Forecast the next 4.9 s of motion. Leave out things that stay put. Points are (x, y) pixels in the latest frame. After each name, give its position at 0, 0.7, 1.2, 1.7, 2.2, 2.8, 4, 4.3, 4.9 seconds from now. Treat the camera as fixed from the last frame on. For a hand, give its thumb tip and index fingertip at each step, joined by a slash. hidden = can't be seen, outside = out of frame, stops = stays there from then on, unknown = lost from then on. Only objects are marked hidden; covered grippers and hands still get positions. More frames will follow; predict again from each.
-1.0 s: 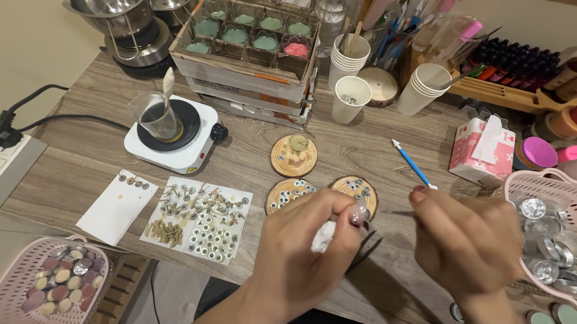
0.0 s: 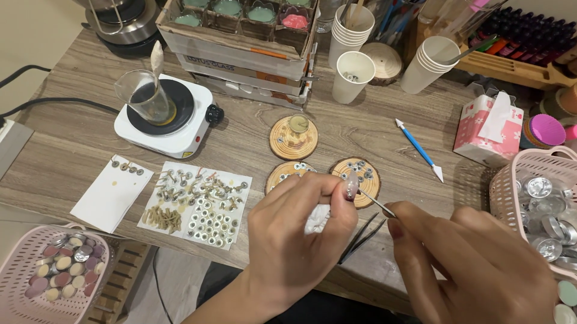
crumpled white tissue: (316, 219) (324, 218) (334, 219) (324, 207) (319, 203) (333, 191) (358, 178) (357, 184) (364, 184)
thin black-handled metal tool: (384, 208) (381, 208) (422, 206) (421, 196) (421, 196) (422, 197) (374, 205) (372, 208) (387, 201)
small metal wick tab: hidden hidden hidden (368, 184) (376, 178) (386, 172) (356, 186) hidden hidden
left hand: (343, 190)/(340, 191) (347, 191)/(343, 191) (359, 203)/(354, 198) (354, 190)/(352, 179) (356, 183)/(360, 172) (320, 178)/(342, 165) (352, 198)/(359, 169) (353, 201)/(362, 183) (351, 220)/(370, 197)
right hand: (400, 222)/(406, 205) (405, 230)/(402, 207) (396, 205)/(388, 199) (396, 201)/(387, 193) (401, 212)/(404, 196) (422, 200)/(413, 189) (385, 218)/(383, 200) (382, 221)/(381, 205) (396, 214)/(395, 198)

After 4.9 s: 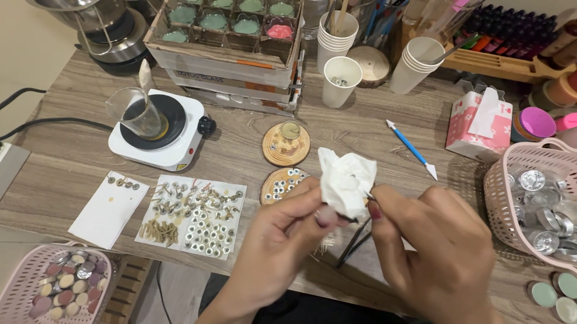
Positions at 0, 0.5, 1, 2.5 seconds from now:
crumpled white tissue: (347, 183) (335, 178) (332, 167) (335, 146)
small metal wick tab: hidden hidden (349, 189) (348, 165)
left hand: (336, 218)/(354, 195) (330, 198)/(347, 189) (323, 182)/(344, 177) (327, 153)/(346, 155)
right hand: (381, 210)/(377, 194) (364, 217)/(364, 198) (356, 205)/(339, 209) (349, 177)/(338, 183)

